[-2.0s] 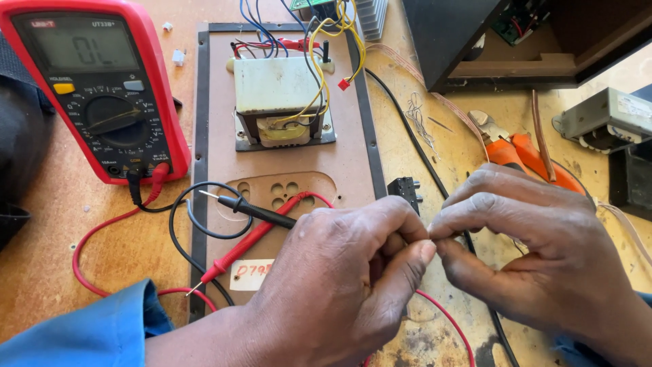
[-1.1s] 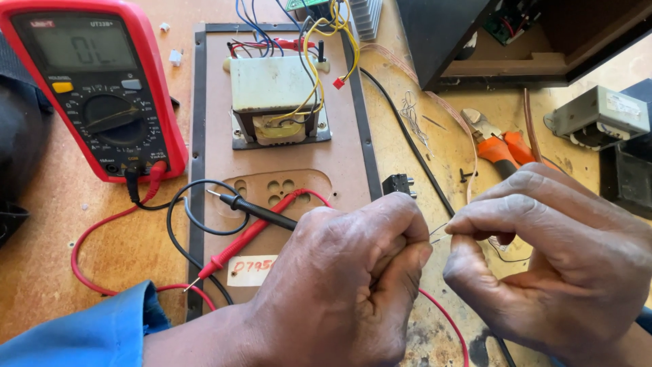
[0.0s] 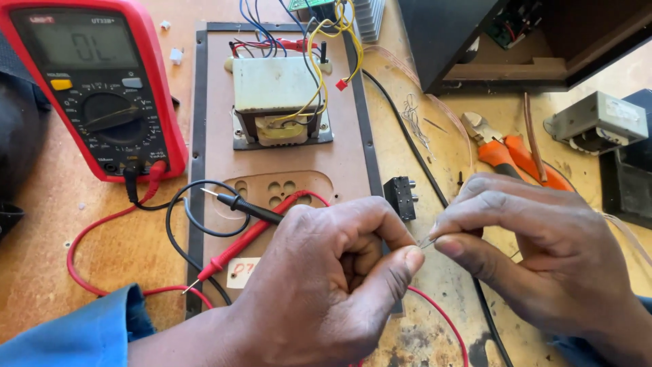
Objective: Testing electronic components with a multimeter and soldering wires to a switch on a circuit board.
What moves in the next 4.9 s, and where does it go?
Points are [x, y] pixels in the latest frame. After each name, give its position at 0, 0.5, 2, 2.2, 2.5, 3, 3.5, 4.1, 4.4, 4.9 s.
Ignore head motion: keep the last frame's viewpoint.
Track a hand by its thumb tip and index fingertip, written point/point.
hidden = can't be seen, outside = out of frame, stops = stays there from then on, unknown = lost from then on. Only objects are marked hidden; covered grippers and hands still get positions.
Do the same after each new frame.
thin dark wire with stripped end: [423, 245] [418, 248] [425, 251] [422, 256] [432, 244] [424, 259] [437, 237] [471, 251] [466, 231] [419, 230]
left hand: [416, 258]/[403, 274] [418, 259]/[404, 278] [421, 259]/[416, 287] [416, 270]/[408, 292] [427, 261]/[418, 272] [417, 275]/[404, 293] [432, 249]/[419, 289] [447, 260]/[445, 276] [449, 241]/[430, 252] [380, 228]/[391, 244]
right hand: [437, 248]/[435, 240] [417, 257]/[421, 246] [434, 253]/[435, 247] [435, 258]/[436, 259] [453, 247]/[446, 242] [441, 255]/[441, 252] [463, 246]/[462, 249] [551, 249]/[531, 238] [501, 237]/[496, 235] [453, 230]/[455, 233]

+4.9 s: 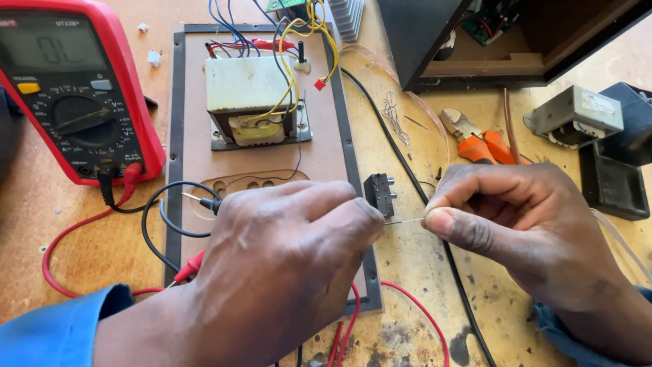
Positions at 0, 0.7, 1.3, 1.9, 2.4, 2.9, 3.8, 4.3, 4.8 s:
thin dark wire with stripped end: [392, 222] [413, 223] [393, 244] [383, 249] [392, 234] [387, 243] [372, 232] [339, 175] [362, 239]
left hand: [350, 220]/[361, 237] [408, 244]/[401, 227] [383, 259]/[382, 261] [357, 246]/[341, 261] [382, 241]/[373, 252] [371, 227]/[338, 266] unknown
right hand: [427, 222]/[430, 226] [430, 230]/[428, 226] [415, 240]/[418, 242] [408, 244]/[424, 262] [422, 231]/[425, 246] [418, 241]/[425, 254] [457, 180]/[463, 185] [470, 161]/[478, 169] [449, 195]/[451, 202]

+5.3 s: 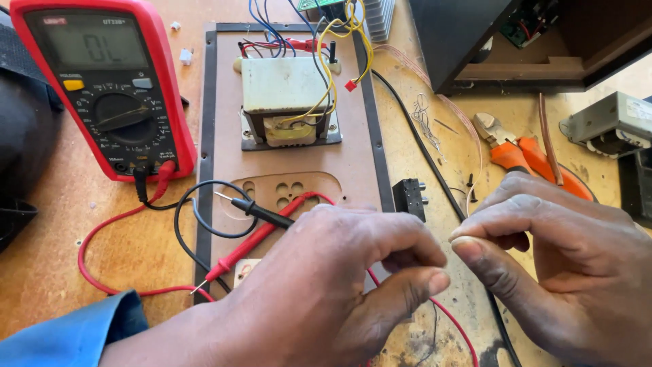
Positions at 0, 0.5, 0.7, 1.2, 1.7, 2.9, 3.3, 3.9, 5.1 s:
thin dark wire with stripped end: [435, 316] [434, 262] [428, 280] [438, 264] [423, 269] [416, 244] [412, 244] [411, 242] [396, 233]
black audio socket block: [409, 199] [409, 199] [409, 199] [409, 199] [409, 199] [409, 199] [409, 199] [409, 199] [422, 205]
left hand: [441, 280]/[438, 273] [437, 276]/[432, 295] [426, 294]/[408, 313] [428, 275]/[386, 298] [376, 265]/[372, 300] [403, 247]/[372, 268] [396, 243]/[389, 261] [390, 241]/[384, 264] [387, 233]/[358, 267]
right hand: [456, 243]/[460, 244] [462, 256]/[464, 266] [454, 272]/[457, 282] [468, 258]/[471, 275] [465, 264]/[473, 280] [456, 241]/[467, 256] [457, 240]/[472, 257] [456, 229]/[470, 245] [406, 235]/[425, 169]

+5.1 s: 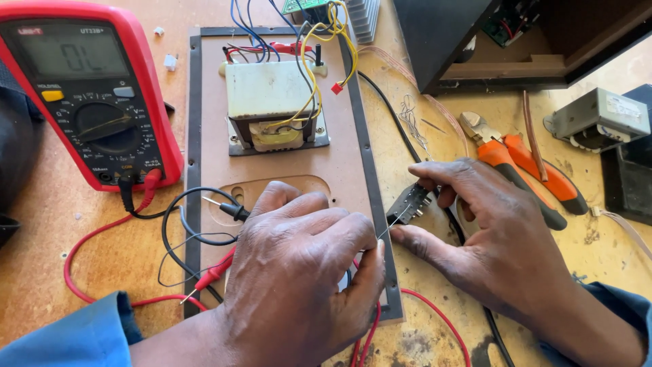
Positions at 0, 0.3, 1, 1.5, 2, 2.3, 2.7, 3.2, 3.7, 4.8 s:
thin dark wire with stripped end: [382, 233] [381, 234] [360, 236] [147, 288] [261, 315] [332, 332] [367, 270] [403, 205] [402, 206] [270, 274]
tangled silver solder wire: [410, 120] [410, 120] [410, 120] [437, 88] [432, 205] [373, 177] [374, 152] [351, 243] [351, 233] [418, 253]
left hand: [373, 234]/[345, 270] [375, 239]/[346, 268] [373, 239]/[352, 244] [345, 226]/[355, 170] [410, 224]/[398, 236] [359, 189]/[335, 197] [348, 176]/[338, 173] [396, 239]/[384, 252] [402, 227]/[389, 242] [470, 254]/[437, 265]
right hand: [394, 235]/[411, 168] [394, 239]/[413, 169] [430, 165]/[435, 164] [492, 144]/[486, 156] [444, 207]/[458, 223] [520, 184]/[520, 202] [352, 357]/[398, 349] [429, 218]/[426, 224] [436, 218]/[436, 225] outside

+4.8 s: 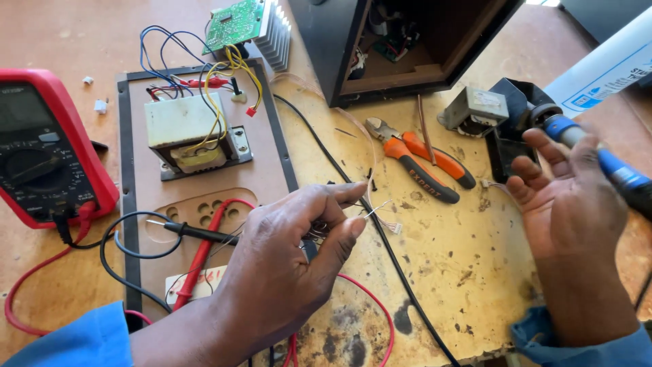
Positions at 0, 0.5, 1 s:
thin dark wire with stripped end: [204, 270] [202, 229] [207, 230]
tangled silver solder wire: [321, 230] [303, 236] [309, 233]
left hand: [357, 223]/[335, 237] [338, 226]/[318, 240] [342, 223]/[322, 239]

